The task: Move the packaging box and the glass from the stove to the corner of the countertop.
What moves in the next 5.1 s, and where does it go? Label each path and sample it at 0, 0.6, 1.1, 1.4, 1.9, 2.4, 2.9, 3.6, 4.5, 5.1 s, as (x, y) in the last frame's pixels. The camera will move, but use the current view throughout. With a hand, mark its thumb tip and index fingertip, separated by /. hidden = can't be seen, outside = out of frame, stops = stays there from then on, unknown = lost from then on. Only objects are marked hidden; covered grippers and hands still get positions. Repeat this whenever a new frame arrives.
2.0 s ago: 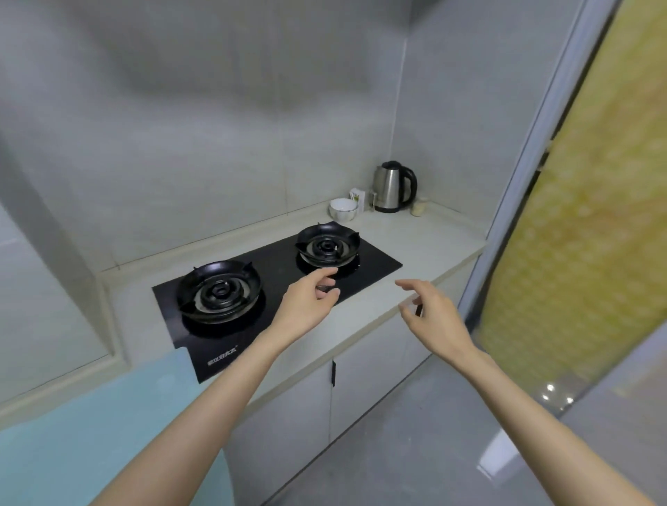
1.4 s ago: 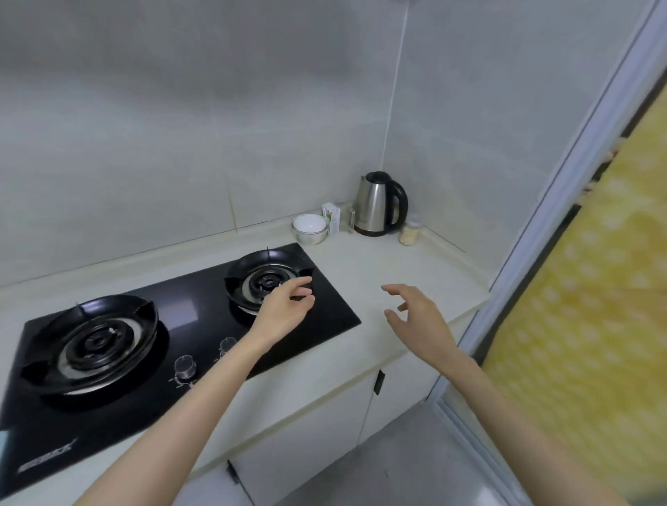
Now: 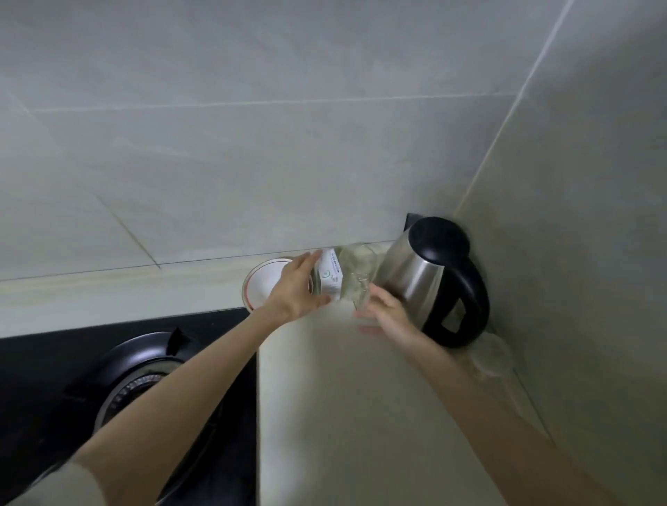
small white packaging box: (328, 273) (330, 284) (295, 304) (122, 412) hidden hidden hidden hidden hidden hidden
clear glass mug: (357, 271) (357, 277) (331, 275) (199, 329) hidden hidden hidden hidden hidden hidden
left hand: (333, 297)/(317, 250) (342, 295)/(329, 257) (315, 318)/(284, 266) (153, 428)/(75, 367) unknown
right hand: (363, 297)/(366, 284) (367, 291)/(361, 300) (356, 273)/(356, 299) (223, 330)/(226, 365) unknown

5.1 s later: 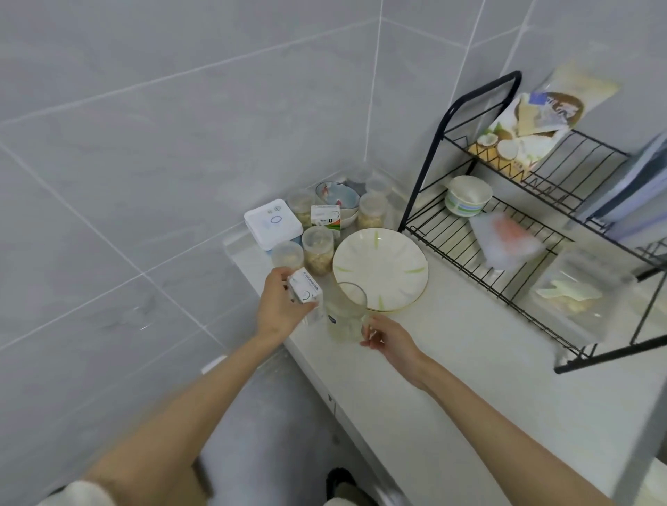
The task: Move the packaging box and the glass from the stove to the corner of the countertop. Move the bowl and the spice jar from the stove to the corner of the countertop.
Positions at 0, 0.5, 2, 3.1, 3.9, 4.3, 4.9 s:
right hand: (369, 326)/(369, 337) (364, 320)/(358, 326) unknown

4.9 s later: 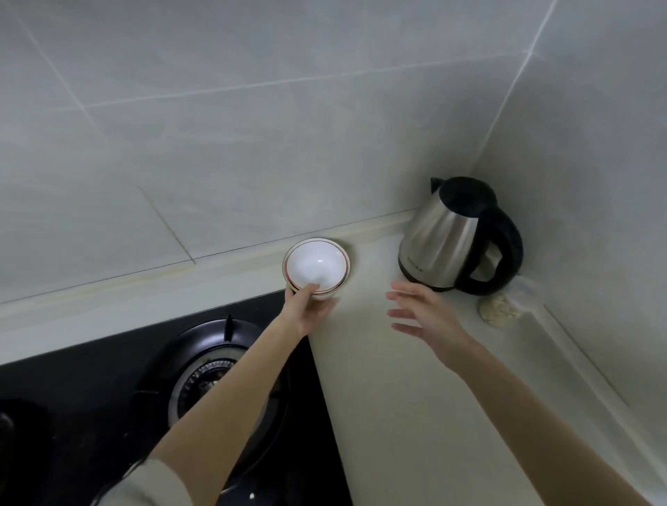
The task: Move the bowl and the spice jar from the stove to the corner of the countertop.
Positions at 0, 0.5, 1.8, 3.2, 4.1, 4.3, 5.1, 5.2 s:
white bowl with red rim: (317, 267) (336, 280) outside hidden hidden hidden hidden hidden
clear spice jar: (508, 302) (508, 302) (380, 417) hidden hidden hidden hidden hidden
left hand: (323, 287)/(310, 279) (335, 304)/(323, 283) outside unknown
right hand: (397, 297)/(391, 288) (454, 304)/(448, 286) (401, 460)/(376, 388) unknown

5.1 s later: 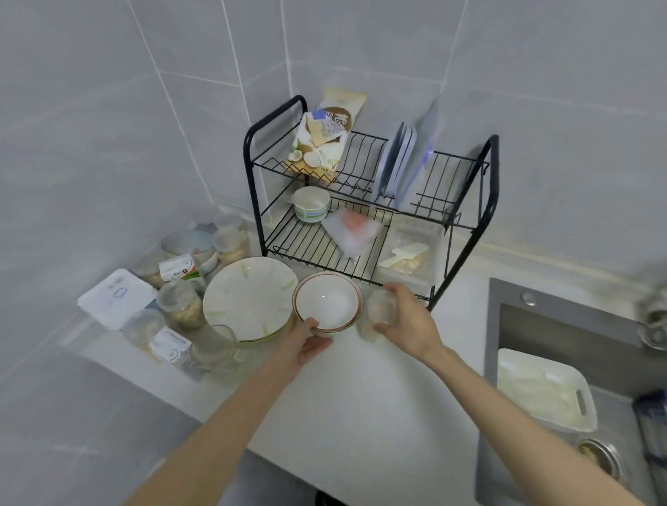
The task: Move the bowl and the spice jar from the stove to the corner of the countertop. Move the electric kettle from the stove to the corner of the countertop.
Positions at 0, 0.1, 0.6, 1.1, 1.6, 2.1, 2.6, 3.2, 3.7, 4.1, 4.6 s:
left hand: (319, 323)/(316, 312) (319, 318)/(317, 308) (319, 320)/(316, 306) (324, 321)/(324, 326) (353, 375)/(364, 366) outside unknown
right hand: (374, 324)/(387, 285) (371, 318)/(385, 281) (373, 317)/(381, 287) (386, 317)/(389, 289) (443, 409)/(454, 379) outside unknown

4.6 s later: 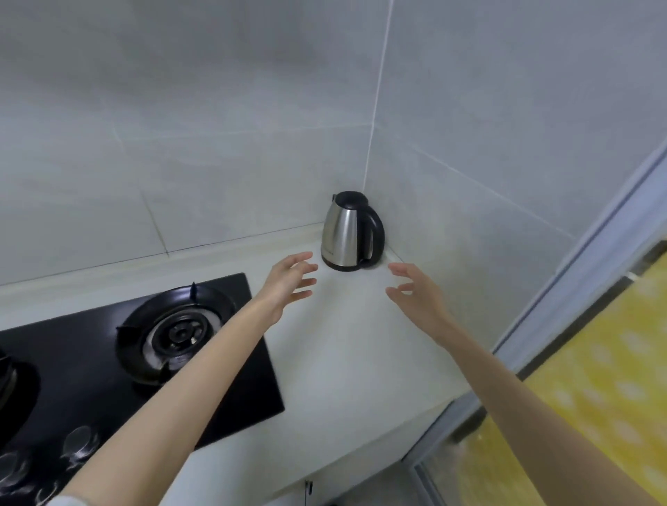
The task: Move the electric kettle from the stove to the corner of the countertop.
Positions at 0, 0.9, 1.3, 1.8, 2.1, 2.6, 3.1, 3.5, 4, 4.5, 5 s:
steel electric kettle: (351, 232) (350, 226) (351, 232) (302, 223) (242, 264) outside hidden hidden hidden hidden hidden
left hand: (310, 265)/(312, 254) (324, 220)/(323, 215) (320, 222)/(318, 216) (293, 239)/(256, 217) (232, 282)/(166, 257) unknown
right hand: (390, 287)/(390, 266) (371, 228)/(372, 206) (369, 219)/(366, 199) (331, 204)/(323, 180) (278, 232)/(263, 201) outside unknown

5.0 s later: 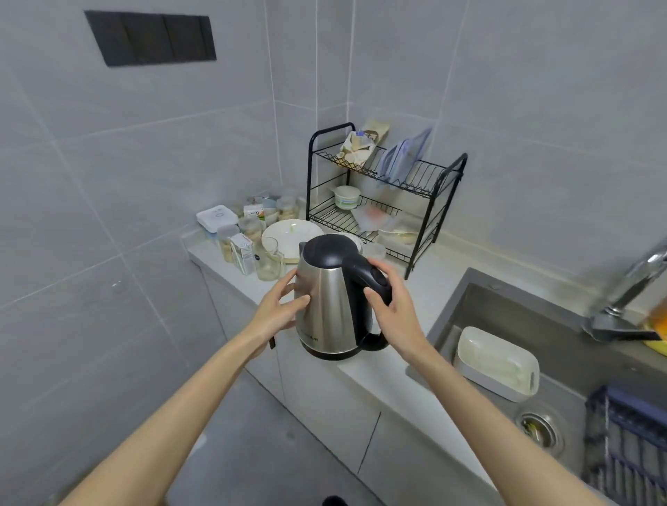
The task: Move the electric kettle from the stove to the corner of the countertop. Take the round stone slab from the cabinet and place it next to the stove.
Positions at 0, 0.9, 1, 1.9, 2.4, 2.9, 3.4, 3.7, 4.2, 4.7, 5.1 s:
steel electric kettle: (337, 297) (311, 241) (309, 242) (300, 265) hidden hidden hidden hidden hidden hidden hidden
left hand: (309, 293)/(298, 265) (296, 260)/(285, 241) (294, 260)/(285, 241) (424, 354)/(443, 346) outside unknown
right hand: (369, 291)/(367, 261) (335, 262)/(336, 240) (335, 262)/(335, 240) (492, 420)/(501, 393) unknown

